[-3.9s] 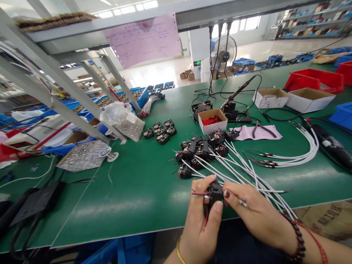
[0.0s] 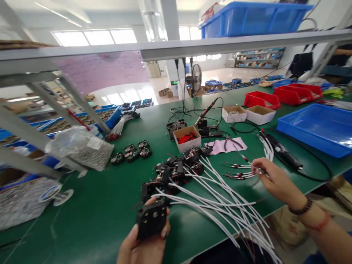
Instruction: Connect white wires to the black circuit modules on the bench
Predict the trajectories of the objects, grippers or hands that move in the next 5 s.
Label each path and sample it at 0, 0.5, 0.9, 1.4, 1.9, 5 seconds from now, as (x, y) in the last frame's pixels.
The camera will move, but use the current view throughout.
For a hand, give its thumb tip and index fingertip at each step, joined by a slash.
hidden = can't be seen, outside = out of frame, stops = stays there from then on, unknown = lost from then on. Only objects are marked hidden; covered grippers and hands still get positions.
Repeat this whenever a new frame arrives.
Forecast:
black circuit module: (152, 219) (166, 227) (164, 229) (184, 222) (186, 228) (135, 207)
black circuit module: (117, 158) (117, 158) (117, 158) (117, 158) (117, 158) (105, 182)
white wire with red and black tip: (268, 155) (242, 233) (240, 231) (228, 234) (230, 222) (189, 229)
left hand: (141, 218)/(155, 200) (162, 224)/(175, 203) (161, 227)/(175, 204) (186, 231)/(182, 200) (195, 238)/(188, 208) (113, 176)/(112, 177)
right hand: (257, 170)/(251, 169) (216, 228)/(212, 227) (215, 225)/(212, 228) (203, 221)/(197, 224) (194, 217)/(202, 239) unknown

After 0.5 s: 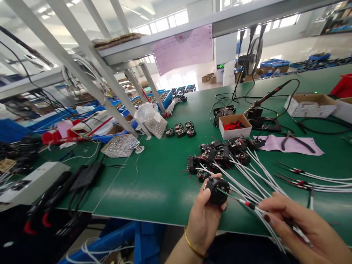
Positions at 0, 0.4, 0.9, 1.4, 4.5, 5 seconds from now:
black circuit module: (217, 191) (216, 192) (231, 195) (233, 200) (183, 168) (183, 168)
black circuit module: (170, 133) (170, 133) (170, 133) (170, 133) (163, 145) (173, 167)
white wire with red and black tip: (303, 235) (297, 231) (280, 226) (285, 218) (236, 202) (236, 202)
left hand: (209, 188)/(219, 177) (208, 190)/(219, 178) (230, 203)/(224, 178) (237, 213)/(231, 187) (166, 142)/(165, 143) (176, 158)/(175, 161)
right hand: (265, 214)/(258, 212) (262, 212)/(257, 213) (248, 203)/(242, 202) (241, 195)/(244, 217) unknown

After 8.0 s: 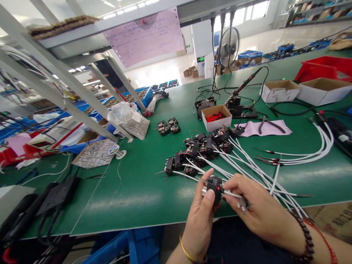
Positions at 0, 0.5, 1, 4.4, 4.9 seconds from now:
left hand: (210, 189)/(210, 172) (215, 194)/(214, 177) (213, 195)/(210, 177) unknown

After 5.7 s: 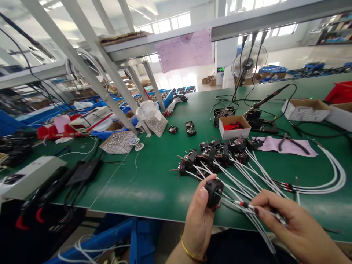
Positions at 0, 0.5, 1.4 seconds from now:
black circuit module: (213, 192) (225, 199) (227, 204)
white wire with red and black tip: (283, 221) (273, 227) (266, 229)
left hand: (205, 188)/(213, 178) (223, 204)/(223, 186) (228, 213)/(227, 188)
right hand: (253, 205)/(251, 216) (243, 204)/(237, 203) (243, 206)/(237, 214)

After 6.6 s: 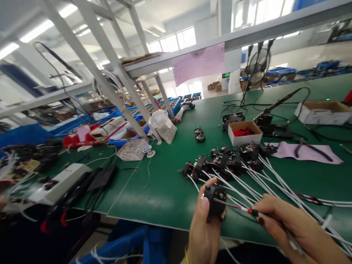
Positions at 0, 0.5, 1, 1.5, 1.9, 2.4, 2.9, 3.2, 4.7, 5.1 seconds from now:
black circuit module: (215, 200) (218, 201) (231, 207) (233, 213) (234, 211) (232, 207) (237, 209) (234, 207) (174, 169) (174, 169)
white wire with red and black tip: (297, 246) (296, 243) (278, 245) (273, 248) (279, 235) (270, 244) (280, 236) (291, 235) (209, 195) (209, 195)
left hand: (203, 195)/(213, 181) (212, 202)/(216, 185) (227, 211)/(225, 190) (229, 213)/(234, 197) (234, 217)/(228, 193) (228, 214)/(226, 192) (234, 218)/(232, 193) (240, 228)/(240, 196) (184, 147)/(183, 141) (203, 142)/(201, 137)
right hand: (264, 215)/(255, 220) (261, 213)/(256, 221) (250, 212)/(245, 216) (249, 212)/(245, 220) (243, 207)/(245, 226) (246, 210)/(243, 225) (245, 208)/(251, 228) (252, 216)/(246, 236) unknown

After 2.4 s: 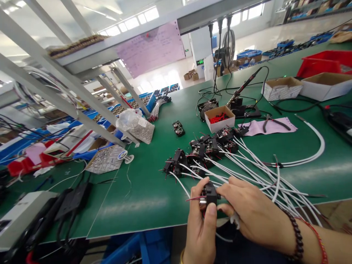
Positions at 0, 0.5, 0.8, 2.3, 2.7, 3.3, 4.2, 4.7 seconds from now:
black circuit module: (209, 197) (213, 197) (209, 198) (154, 171) stops
black circuit module: (179, 131) (179, 131) (179, 131) (179, 131) (176, 129) (163, 127) (208, 183) (206, 180)
white wire with red and black tip: (245, 219) (252, 209) (259, 207) (188, 190) stops
white wire with red and black tip: hidden hidden hidden hidden hidden (301, 157) (281, 208) (278, 194)
left hand: (208, 203)/(205, 182) (213, 206)/(210, 182) (217, 215)/(214, 185) (163, 146)/(161, 140) (184, 136)/(181, 132) (164, 123)/(161, 121) (197, 178)/(208, 169) (207, 185)/(203, 168)
right hand: (221, 196)/(221, 209) (221, 193)/(228, 210) (224, 202)/(224, 219) unknown

